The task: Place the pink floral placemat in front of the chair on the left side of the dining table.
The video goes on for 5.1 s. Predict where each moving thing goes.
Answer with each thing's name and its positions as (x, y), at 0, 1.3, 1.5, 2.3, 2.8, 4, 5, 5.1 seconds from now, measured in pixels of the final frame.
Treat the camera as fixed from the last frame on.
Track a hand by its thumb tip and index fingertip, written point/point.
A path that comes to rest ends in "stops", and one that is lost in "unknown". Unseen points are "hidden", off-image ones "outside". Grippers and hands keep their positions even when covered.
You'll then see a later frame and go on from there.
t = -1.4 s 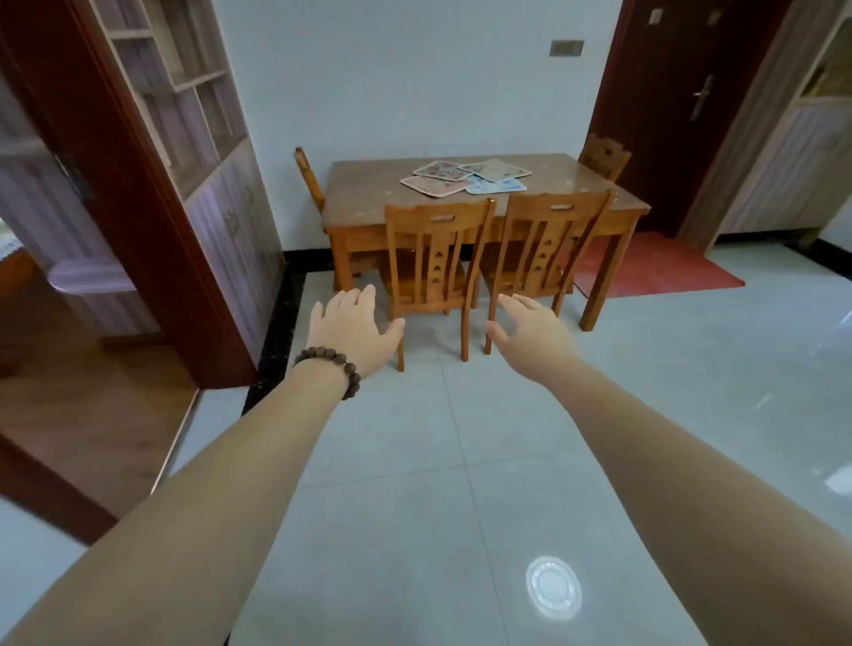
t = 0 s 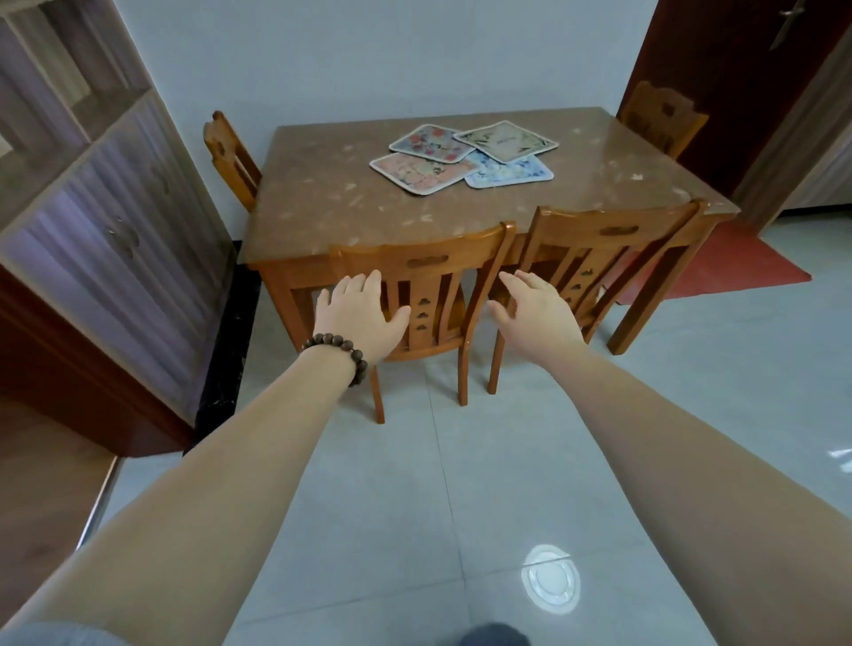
pink floral placemat: (423, 172) (423, 172) (423, 172) (423, 172) (425, 166) (403, 206) stops
left hand: (405, 302)/(374, 267) (418, 161)/(397, 150) (410, 162)/(392, 152) (405, 176)/(392, 166) (404, 189)/(399, 175) (409, 236)/(377, 223) (391, 226)/(361, 219) (385, 221)/(356, 214)
right hand: (491, 298)/(504, 268) (458, 157)/(462, 148) (447, 153)/(452, 145) (417, 176)/(429, 167) (418, 181)/(417, 185) (433, 220)/(430, 211) (427, 197)/(436, 188) (429, 200)/(441, 191)

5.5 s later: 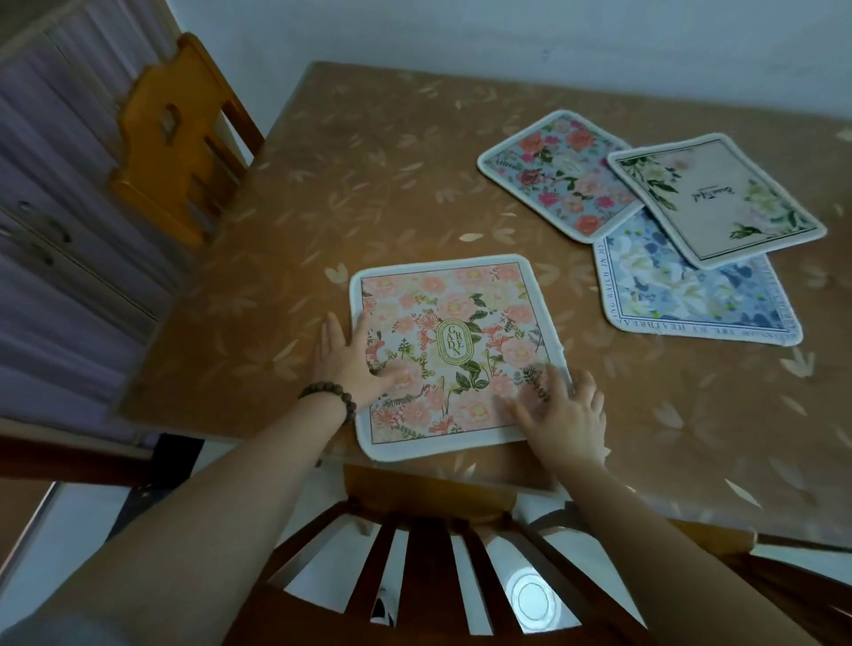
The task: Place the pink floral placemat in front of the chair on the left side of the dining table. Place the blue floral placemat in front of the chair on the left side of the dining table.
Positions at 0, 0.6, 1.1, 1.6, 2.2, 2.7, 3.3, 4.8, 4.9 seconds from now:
pink floral placemat: (454, 344) (457, 343) (461, 366) (458, 361) (457, 363) (455, 355) stops
left hand: (413, 370)/(365, 310) (424, 456)/(390, 364) (409, 478)/(385, 384) (406, 470)/(381, 378) (399, 451)/(377, 387) (368, 413)/(333, 357) (70, 442)/(9, 388) (155, 75)/(162, 40) (187, 76)/(198, 43)
right hand: (504, 396)/(548, 364) (489, 445)/(539, 369) (482, 480)/(539, 409) (480, 472)/(530, 406) (498, 456)/(538, 406) (499, 419)/(518, 368) (245, 400)/(271, 347) (225, 132)/(263, 125) (252, 130)/(288, 123)

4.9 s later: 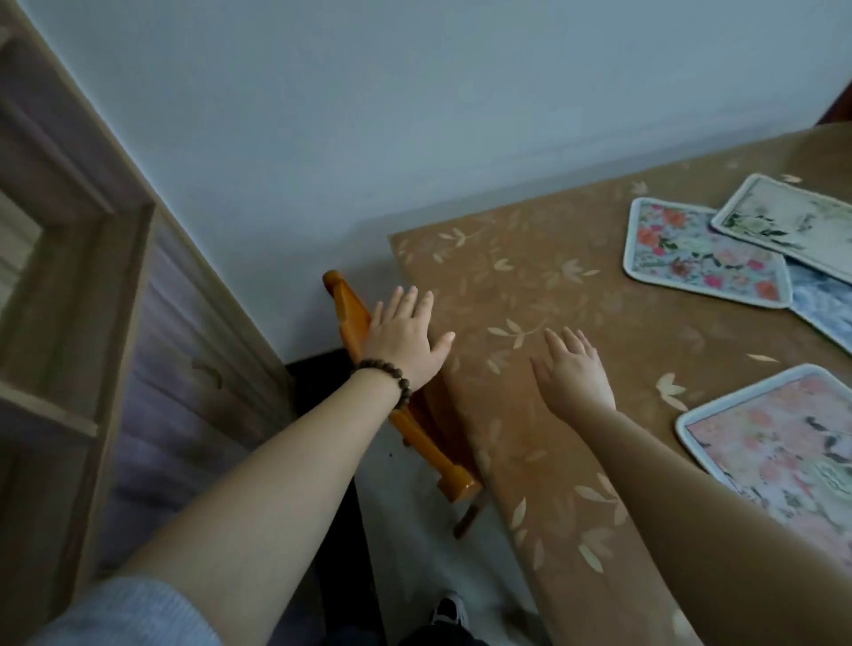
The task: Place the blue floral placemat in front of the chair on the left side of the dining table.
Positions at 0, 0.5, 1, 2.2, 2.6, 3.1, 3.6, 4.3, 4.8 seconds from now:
light blue placemat with red and pink flowers: (707, 250) (707, 250) (707, 250) (692, 242) (671, 247) (611, 274) (552, 298) (550, 309) (549, 311)
left hand: (451, 327)/(426, 287) (524, 270)/(523, 237) (533, 245)/(547, 219) (625, 268)/(644, 250) (622, 265)/(631, 266) (557, 296)/(557, 303) (502, 327)/(494, 331) (499, 306)/(540, 265) (500, 304)/(533, 271)
right hand: (535, 351)/(549, 326) (599, 319)/(630, 310) (586, 300)/(621, 301) (633, 267)/(640, 265) (624, 283)/(625, 283) (555, 314)/(556, 318) (497, 355)/(498, 354) (481, 331)/(559, 348) (481, 335)/(561, 345)

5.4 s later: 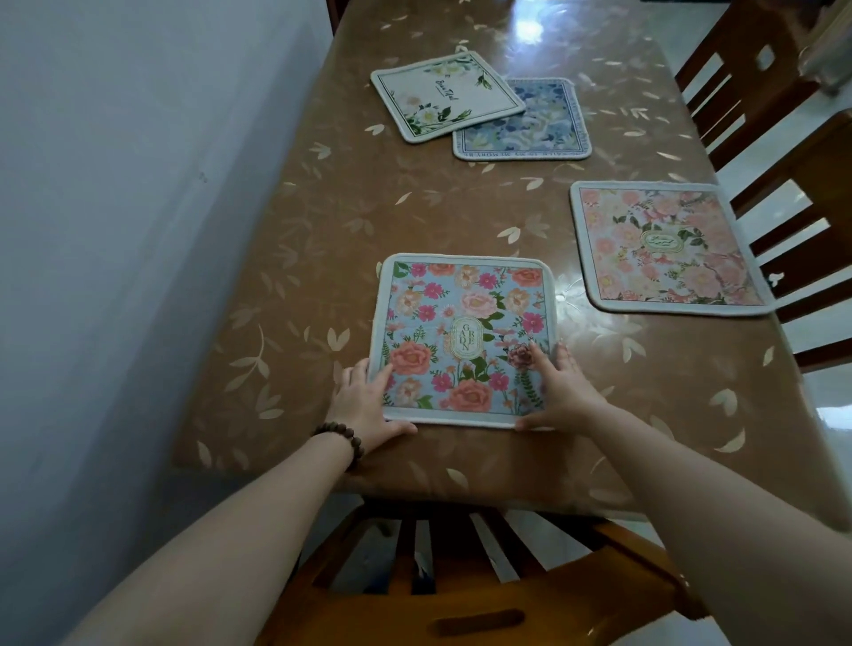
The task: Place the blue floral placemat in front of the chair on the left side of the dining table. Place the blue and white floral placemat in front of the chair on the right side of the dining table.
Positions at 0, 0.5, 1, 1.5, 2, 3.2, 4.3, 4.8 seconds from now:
light blue placemat with red and pink flowers: (466, 337) (465, 353) (462, 388) (461, 394) (462, 388) (473, 369) stops
left hand: (417, 424)/(388, 360) (415, 439)/(387, 374) (408, 487)/(380, 417) (408, 492)/(381, 420) (406, 483)/(382, 412) (556, 407)/(532, 352) outside outside
right hand: (508, 424)/(534, 338) (493, 437)/(531, 359) (495, 493)/(525, 399) (492, 486)/(529, 403) (498, 476)/(527, 402) (671, 438)/(703, 417) outside outside

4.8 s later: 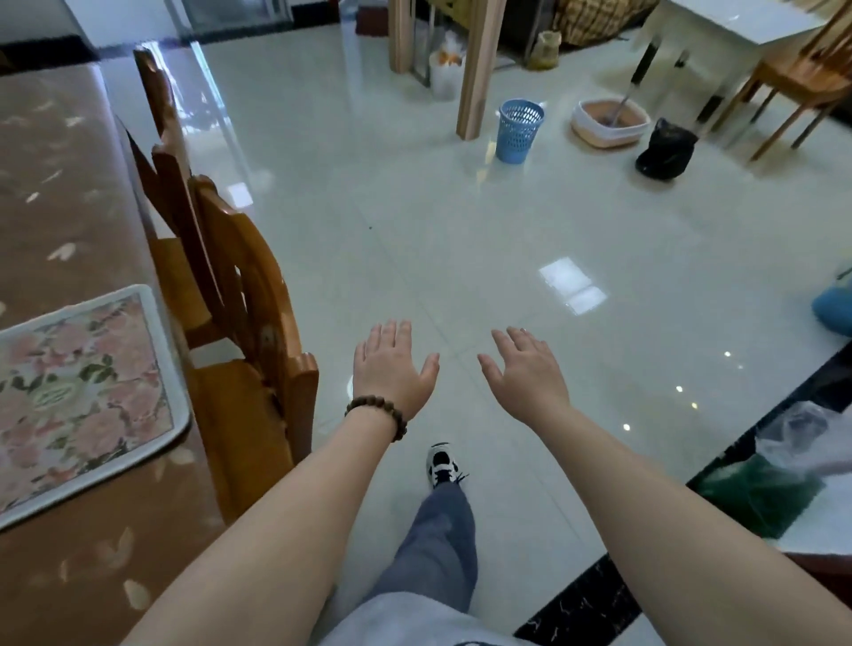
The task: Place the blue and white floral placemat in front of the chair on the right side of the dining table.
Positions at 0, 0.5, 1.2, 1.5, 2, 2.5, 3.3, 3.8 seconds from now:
left hand: (431, 351)/(401, 317) (380, 178)/(349, 166) (260, 54)/(225, 53) (177, 17)/(135, 19) (42, 91)/outside outside outside outside
right hand: (484, 353)/(498, 328) (418, 170)/(424, 159) (279, 42)/(274, 37) (191, 16)/(180, 13) (59, 71)/(34, 70) outside outside outside

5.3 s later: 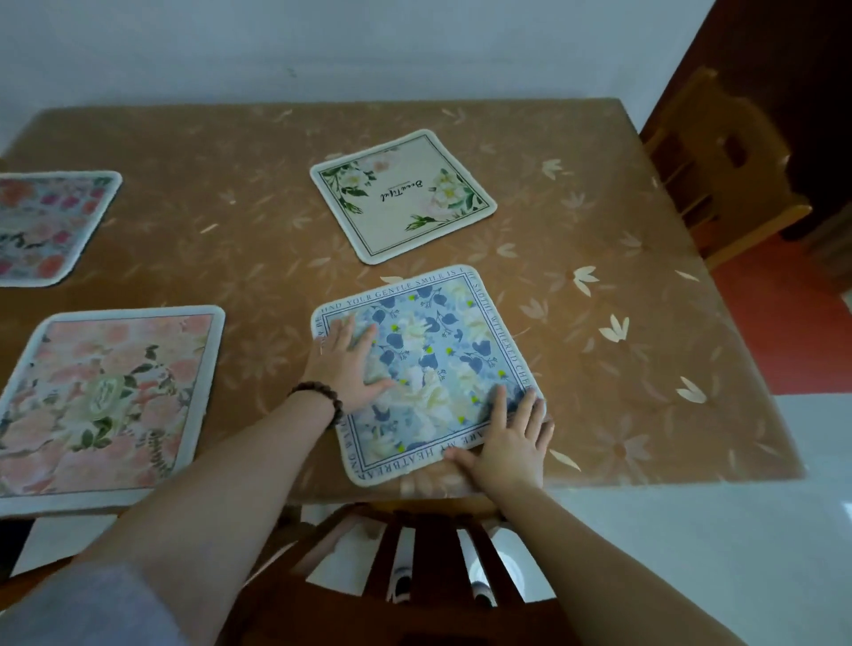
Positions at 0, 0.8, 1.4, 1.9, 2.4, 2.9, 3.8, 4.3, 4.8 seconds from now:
blue and white floral placemat: (419, 368) (429, 363) (428, 369) (434, 369) (440, 376) (440, 382) (457, 381) (455, 384) (452, 387)
left hand: (398, 378)/(373, 322) (376, 367)/(351, 329) (370, 389)/(340, 347) (393, 407)/(363, 357) (405, 447)/(373, 389) (418, 489)/(382, 403) (425, 479)/(401, 406) (424, 484)/(401, 411) (438, 425)/(420, 384)
right hand: (442, 443)/(506, 382) (485, 422)/(522, 345) (479, 408)/(525, 349) (461, 414)/(505, 356) (475, 417)/(508, 359) (482, 483)/(508, 397) (501, 476)/(522, 398) (501, 481)/(521, 403) (539, 426)/(566, 395)

